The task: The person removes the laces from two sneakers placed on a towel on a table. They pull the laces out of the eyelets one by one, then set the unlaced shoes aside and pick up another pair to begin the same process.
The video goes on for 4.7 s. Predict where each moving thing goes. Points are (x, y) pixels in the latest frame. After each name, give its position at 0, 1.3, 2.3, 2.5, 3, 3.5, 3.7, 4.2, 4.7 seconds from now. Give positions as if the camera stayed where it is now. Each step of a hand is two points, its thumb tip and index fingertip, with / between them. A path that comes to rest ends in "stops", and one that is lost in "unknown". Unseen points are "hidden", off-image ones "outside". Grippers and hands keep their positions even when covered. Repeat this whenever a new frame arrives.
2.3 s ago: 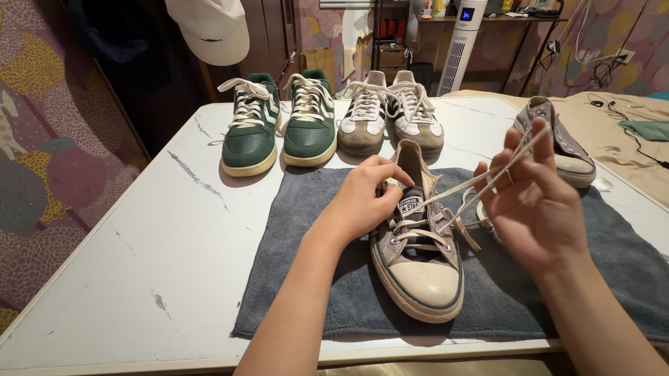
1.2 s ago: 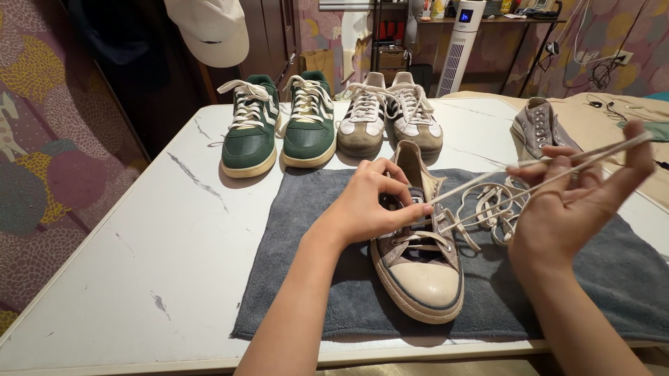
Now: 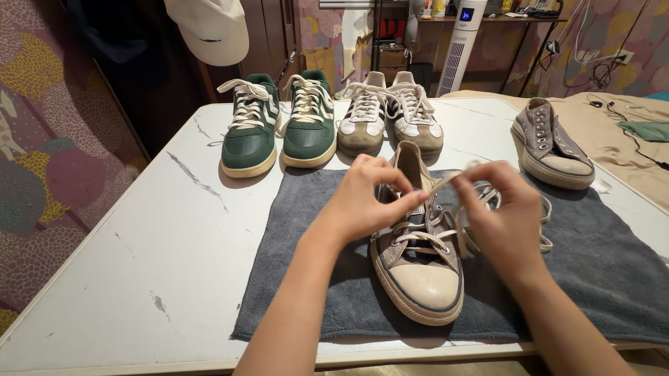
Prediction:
white shoelace: (444, 198) (423, 233) (399, 214) (393, 209) (367, 192) (366, 187) (368, 193) (372, 212) (404, 233)
left hand: (426, 202)/(409, 199) (410, 216)/(409, 221) (398, 176)/(406, 188) (395, 182)/(399, 183) (325, 143)/(332, 133) (308, 121)/(345, 126) (330, 121)/(333, 115) (329, 157)/(355, 139) (425, 213)/(431, 201)
right hand: (457, 182)/(463, 181) (443, 197)/(445, 170) (434, 201)/(431, 208) stops

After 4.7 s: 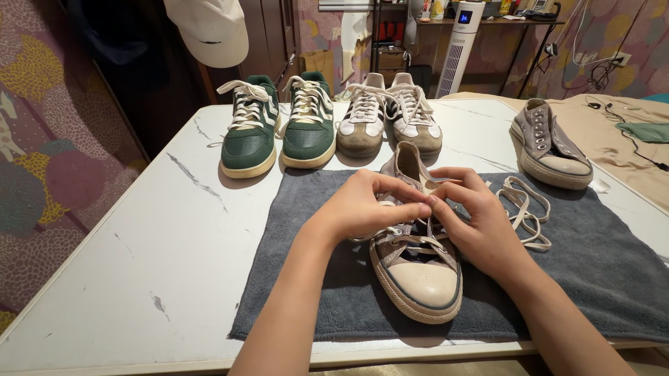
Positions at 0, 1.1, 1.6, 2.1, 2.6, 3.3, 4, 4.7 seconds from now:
white shoelace: (402, 232) (365, 221) (370, 230) (400, 236) (432, 214) (473, 194) (478, 217) (469, 225)
left hand: (423, 212)/(429, 200) (333, 131)/(340, 148) (372, 168)/(355, 182) (420, 188)/(416, 157) (404, 202)/(416, 188) (402, 205)/(408, 219) (430, 218)/(408, 221) (404, 163)/(401, 189)
right hand: (431, 202)/(431, 208) (423, 213)/(427, 215) (414, 246)/(411, 241) (417, 236)/(416, 234) (466, 192)/(454, 205) (517, 174)/(550, 117) (536, 170)/(562, 133) (496, 167)/(484, 179)

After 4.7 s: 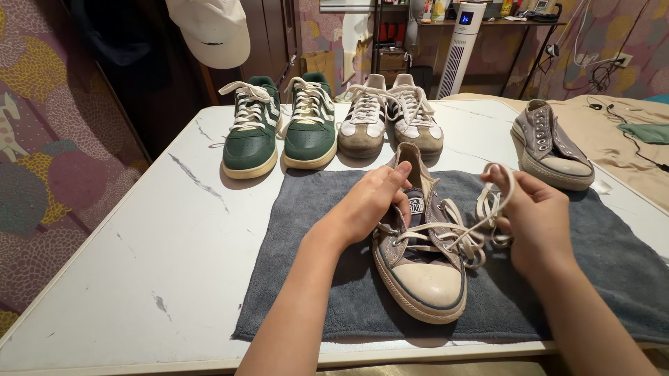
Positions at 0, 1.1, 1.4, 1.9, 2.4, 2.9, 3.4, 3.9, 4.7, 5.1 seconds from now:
white shoelace: (470, 225) (420, 234) (413, 240) (459, 214) (475, 233) (455, 234) (431, 238) (427, 228) (393, 236) (373, 204)
left hand: (406, 163)/(402, 189) (414, 206)/(408, 219) (411, 213)/(407, 221) (418, 217)/(410, 215) (430, 247)/(412, 238) (408, 215)/(406, 221) (408, 225)/(395, 226) (399, 201)/(408, 190) (406, 191)/(407, 197) (315, 124)/(353, 145)
right hand: (497, 167)/(485, 178) (430, 227)/(429, 219) (420, 241)/(421, 235) (478, 183)/(478, 183) (532, 161)/(531, 169) (495, 172)/(498, 176) (443, 214)/(425, 208) (449, 202)/(439, 208) (441, 207)/(438, 207) (441, 206)/(439, 208)

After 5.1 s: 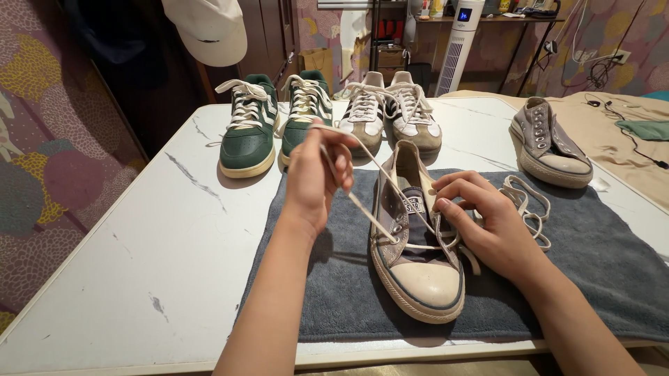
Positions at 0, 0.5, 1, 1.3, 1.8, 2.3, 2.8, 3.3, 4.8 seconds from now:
white shoelace: (372, 204) (368, 197) (382, 204) (398, 208) (376, 225) (367, 198) (375, 219) (376, 221) (361, 222)
left hand: (314, 124)/(352, 145) (341, 148)/(324, 112) (402, 211)/(409, 194) (416, 247)/(412, 232) (395, 160)/(413, 171) (320, 117)/(330, 142) (351, 135)/(354, 160) (362, 137)/(363, 157) (312, 138)/(309, 155)
right hand: (440, 206)/(438, 208) (441, 205)/(439, 207) (440, 205)/(438, 206) (441, 205)/(439, 207) (440, 206)/(437, 207) (440, 206)/(437, 207) (435, 235)/(427, 231) (436, 236)/(427, 236) (436, 236)/(431, 219)

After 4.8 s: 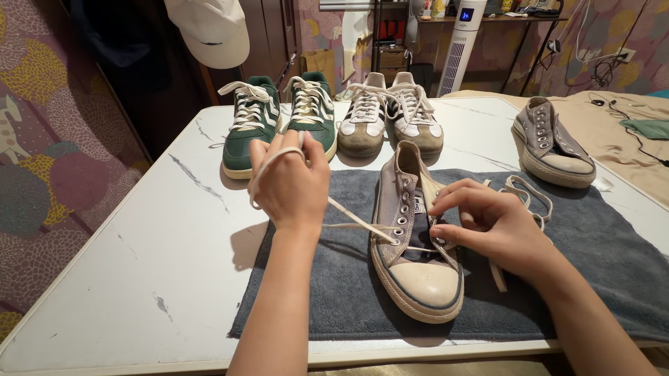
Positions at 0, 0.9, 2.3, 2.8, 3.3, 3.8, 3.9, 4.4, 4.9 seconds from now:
gray canvas sneaker with white toe cap: (416, 240) (416, 240) (415, 241) (416, 238) (425, 234) (435, 233) stops
white shoelace: (361, 221) (417, 245) (446, 244) (455, 231) (479, 221) (478, 232) (477, 234) (444, 242) (448, 244)
white shoelace: (528, 200) (528, 200) (528, 200) (528, 200) (508, 208) (508, 225) (506, 230) (508, 225) (508, 225)
left hand: (312, 138)/(309, 155) (425, 231)/(419, 214) (417, 195)/(417, 182) (402, 196)/(404, 181) (398, 192)/(407, 181) (369, 133)/(402, 150) (346, 126)/(394, 166) (398, 194)/(368, 232) (404, 196)/(393, 208)
right hand: (436, 235)/(431, 218) (444, 213)/(449, 223) (456, 245)/(452, 246) (471, 216)/(466, 216) (563, 150)/(561, 159) (536, 156)/(534, 167) (506, 177)/(503, 185) (462, 216)/(468, 228) (468, 248)/(454, 221)

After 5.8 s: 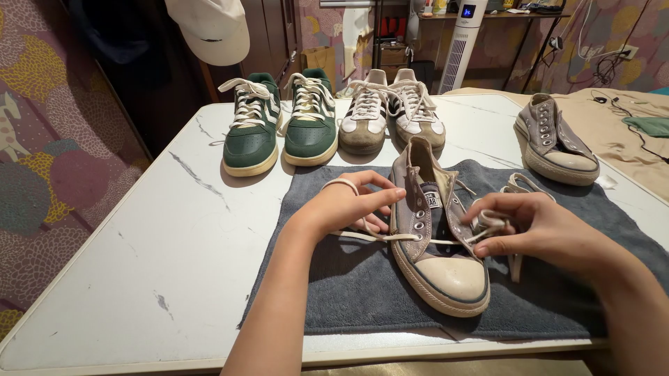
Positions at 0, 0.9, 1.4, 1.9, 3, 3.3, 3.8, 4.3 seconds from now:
gray canvas sneaker with white toe cap: (436, 233) (448, 223) (436, 223) stops
white shoelace: (466, 239) (488, 221) (476, 218) (486, 220) (492, 218) (470, 229) (472, 218) (515, 209)
white shoelace: (508, 223) (522, 229) (518, 232) (519, 231) (522, 223) stops
left hand: (401, 194)/(393, 195) (407, 196)/(409, 197) (397, 192)/(392, 191) (414, 197)/(412, 225) (436, 226)/(428, 219) (434, 224)/(427, 219) (431, 222)/(416, 221) (431, 222)/(415, 224)
right hand: (475, 250)/(465, 221) (528, 170)/(525, 174) (517, 170)/(506, 179) (552, 161)/(536, 167) (594, 168)/(581, 169) (475, 215)/(471, 210) (476, 221)/(483, 221) (630, 158)/(621, 173)

